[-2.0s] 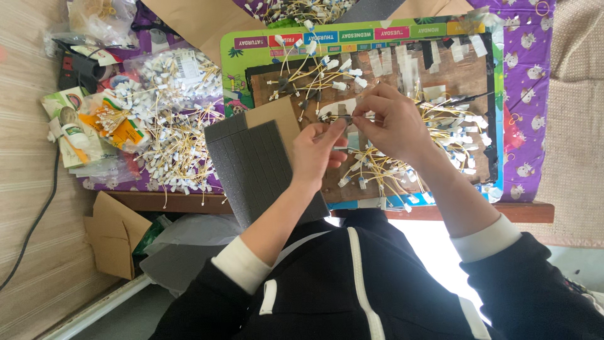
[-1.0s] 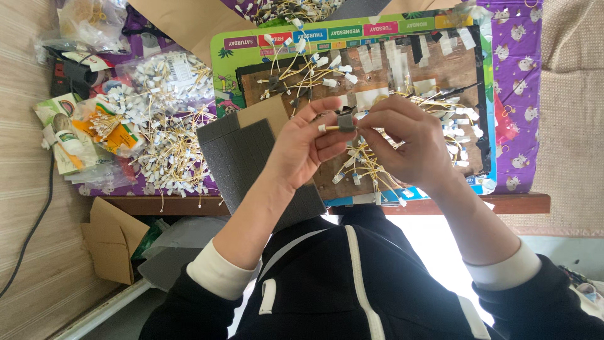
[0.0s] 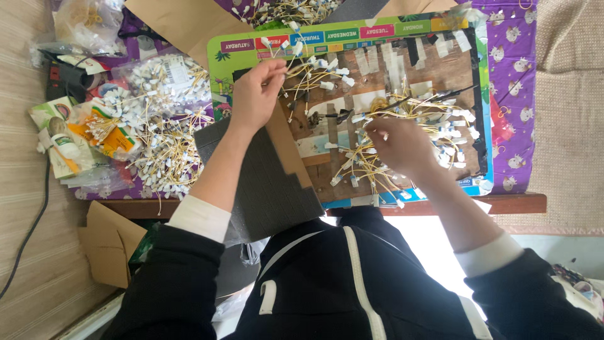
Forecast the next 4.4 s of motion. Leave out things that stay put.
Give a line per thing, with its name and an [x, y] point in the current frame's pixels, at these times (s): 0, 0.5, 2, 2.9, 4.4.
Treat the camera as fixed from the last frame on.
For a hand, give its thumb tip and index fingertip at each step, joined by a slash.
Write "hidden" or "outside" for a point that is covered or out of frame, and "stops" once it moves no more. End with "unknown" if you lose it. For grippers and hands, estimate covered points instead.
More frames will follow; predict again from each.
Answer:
gray foam sheet with brown backing: [262, 172] [259, 169] [249, 158] stops
yellow wire with white connectors: hidden [360, 130] [334, 118] [334, 118] [341, 132]
left hand: [283, 73]/[282, 60] [226, 135]/[231, 115] [331, 141]/[329, 140] [332, 121]/[333, 137] [332, 130]/[341, 97]
right hand: [372, 132]/[367, 128] [362, 130]/[360, 128] [344, 124]/[343, 110] [344, 121]/[344, 112] [354, 136]/[354, 130]

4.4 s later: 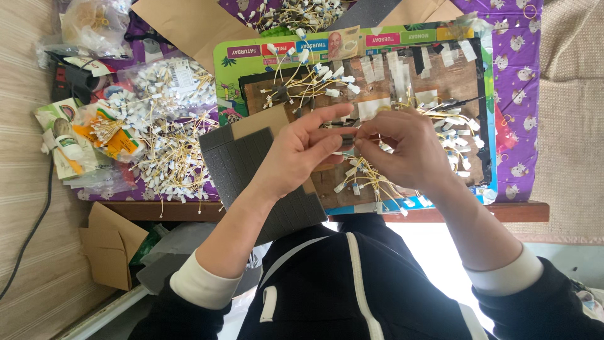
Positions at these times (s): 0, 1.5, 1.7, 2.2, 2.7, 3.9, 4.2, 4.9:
gray foam sheet with brown backing: [255, 170] [255, 170] [255, 170] [255, 170] [266, 179] [274, 183] stops
pile of yellow wires with white connectors: [418, 151] [418, 151] [399, 148] [393, 141] [415, 142] stops
small gray foam strip: hidden hidden hidden hidden hidden [240, 134] [329, 149] [334, 135]
left hand: [340, 139]/[350, 107] [322, 196]/[322, 185] [363, 204]/[373, 201] [343, 180]/[349, 169] [228, 161]/[205, 151] [252, 143]/[237, 135] [326, 160]/[325, 156] [333, 134]/[327, 148]
right hand: [362, 145]/[362, 139] [412, 168]/[415, 167] [415, 169]/[416, 166] [406, 170]/[405, 166] [387, 161]/[387, 155] [338, 128]/[336, 122] [344, 135]/[340, 113] [344, 136]/[343, 117]

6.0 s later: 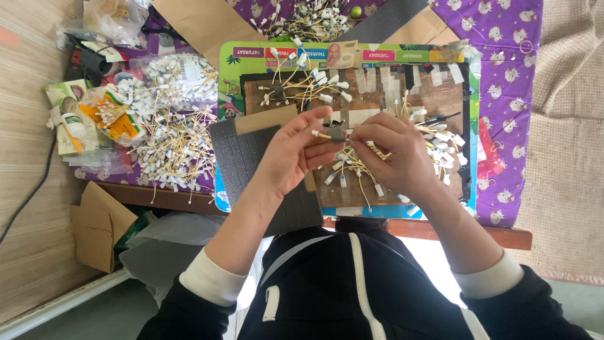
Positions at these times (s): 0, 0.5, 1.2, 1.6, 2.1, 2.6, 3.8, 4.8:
yellow wire with white connectors: hidden hidden hidden [325, 145] [323, 126] [325, 125] [325, 124] [334, 140]
small gray foam strip: hidden hidden hidden [275, 137] [285, 134] [323, 132] [324, 122] [336, 140]
left hand: [314, 119]/[329, 108] [338, 158]/[337, 110] [262, 134]/[265, 115] [276, 149]/[276, 129] [286, 143]/[274, 136] [320, 142]/[316, 143] [303, 123]/[329, 140] [325, 142]/[325, 101]
right hand: [353, 143]/[355, 136] [352, 142]/[353, 145] [341, 160]/[327, 155] [331, 150]/[328, 146] [327, 128]/[326, 124] [335, 131]/[334, 112] [340, 117]/[341, 114] [350, 140]/[353, 140]

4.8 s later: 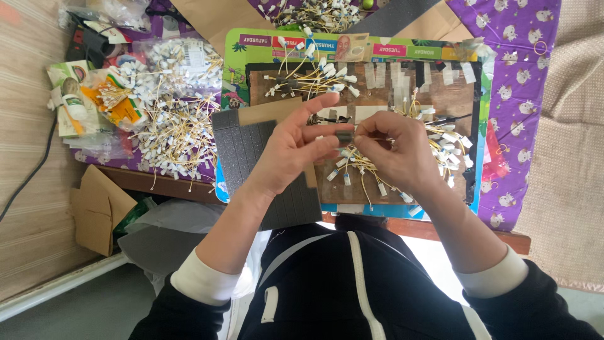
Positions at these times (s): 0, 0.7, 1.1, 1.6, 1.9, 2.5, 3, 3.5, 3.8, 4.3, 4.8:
yellow wire with white connectors: [342, 137] [284, 88] hidden hidden hidden hidden hidden hidden hidden hidden hidden
small gray foam strip: [343, 137] [284, 88] hidden hidden hidden hidden hidden hidden hidden hidden hidden
yellow wire with white connectors: hidden hidden hidden hidden hidden hidden [345, 143] [321, 112] [329, 121] stops
small gray foam strip: hidden hidden hidden hidden [273, 141] [267, 146] [267, 136] [272, 133] [320, 137] [332, 126] [332, 125]
left hand: [332, 139]/[334, 96] [270, 100]/[275, 83] [272, 143]/[277, 123] [273, 145]/[277, 126] [273, 147]/[268, 132] [273, 150]/[263, 139] [268, 143]/[261, 136] [276, 142]/[269, 139] [317, 146]/[314, 146] [332, 134]/[328, 139] [330, 127]/[328, 137]
right hand: [359, 138]/[362, 138] [355, 143]/[353, 135] [335, 147]/[333, 140] [358, 159]/[355, 152] [363, 134]/[356, 129] [350, 184]/[346, 179] [345, 141]/[345, 136] [325, 121]/[325, 117] [341, 126]/[331, 104] [341, 125]/[337, 104] [342, 125]/[338, 105]

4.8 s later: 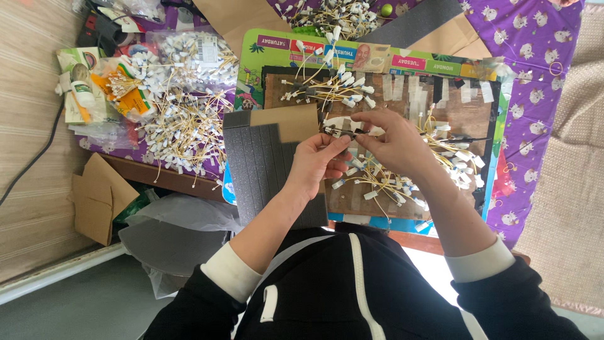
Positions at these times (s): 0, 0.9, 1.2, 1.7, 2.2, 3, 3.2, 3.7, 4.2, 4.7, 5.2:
yellow wire with white connectors: [347, 132] [357, 147] [356, 154] [359, 159] [301, 86] hidden hidden hidden hidden hidden hidden
small gray foam strip: [346, 136] [358, 152] [357, 150] [361, 159] [301, 86] hidden hidden hidden hidden hidden hidden
yellow wire with white connectors: hidden hidden hidden hidden hidden hidden [374, 143] [370, 148] [345, 129] [349, 125] [345, 132]
small gray foam strip: hidden hidden hidden hidden hidden [270, 144] [273, 137] [287, 131] [289, 133] [323, 124] [325, 130]
left hand: [345, 139]/[341, 147] [358, 155]/[365, 137] [338, 135]/[350, 121] [363, 169]/[369, 134] [294, 90]/[295, 68] [274, 148]/[267, 131] [283, 141]/[266, 131] [299, 136]/[277, 132] [297, 140]/[279, 136] [319, 132]/[311, 131] [324, 139]/[315, 135]
right hand: [358, 138]/[355, 117] [374, 149]/[375, 145] [371, 160]/[372, 156] [375, 156]/[371, 162] [350, 165]/[351, 157] [380, 173]/[388, 142] [378, 155]/[372, 139] [383, 150]/[377, 143] [358, 132]/[357, 126] [361, 132]/[358, 126] [362, 138]/[356, 131]

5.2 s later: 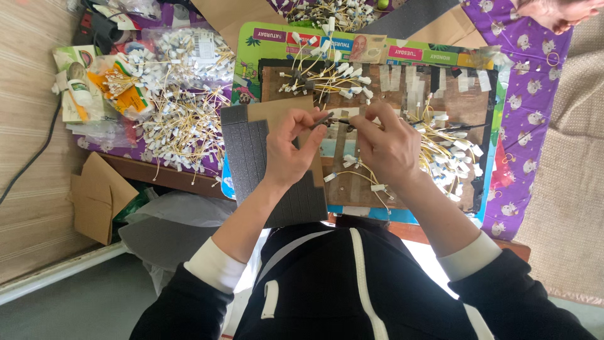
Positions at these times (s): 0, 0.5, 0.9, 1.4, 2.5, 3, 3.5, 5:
yellow wire with white connectors: [343, 121] [344, 121] [345, 123] [344, 122] [358, 132] [356, 142] [338, 130] [306, 92]
small gray foam strip: [323, 119] [321, 119] [343, 134] [343, 130] [358, 141] [357, 139] hidden hidden
left hand: [322, 128]/[313, 124] [317, 128]/[308, 124] [338, 144]/[334, 145] [340, 142]/[336, 144] [350, 133]/[358, 122] [336, 131]/[344, 104] [349, 136]/[344, 111] [303, 157]/[288, 145]
right hand: [360, 126]/[354, 119] [361, 133]/[352, 121] [362, 132]/[355, 110] [361, 132]/[354, 109] [370, 133]/[370, 127] [373, 145]/[373, 143] [373, 142]/[373, 137] [348, 124]/[347, 116]

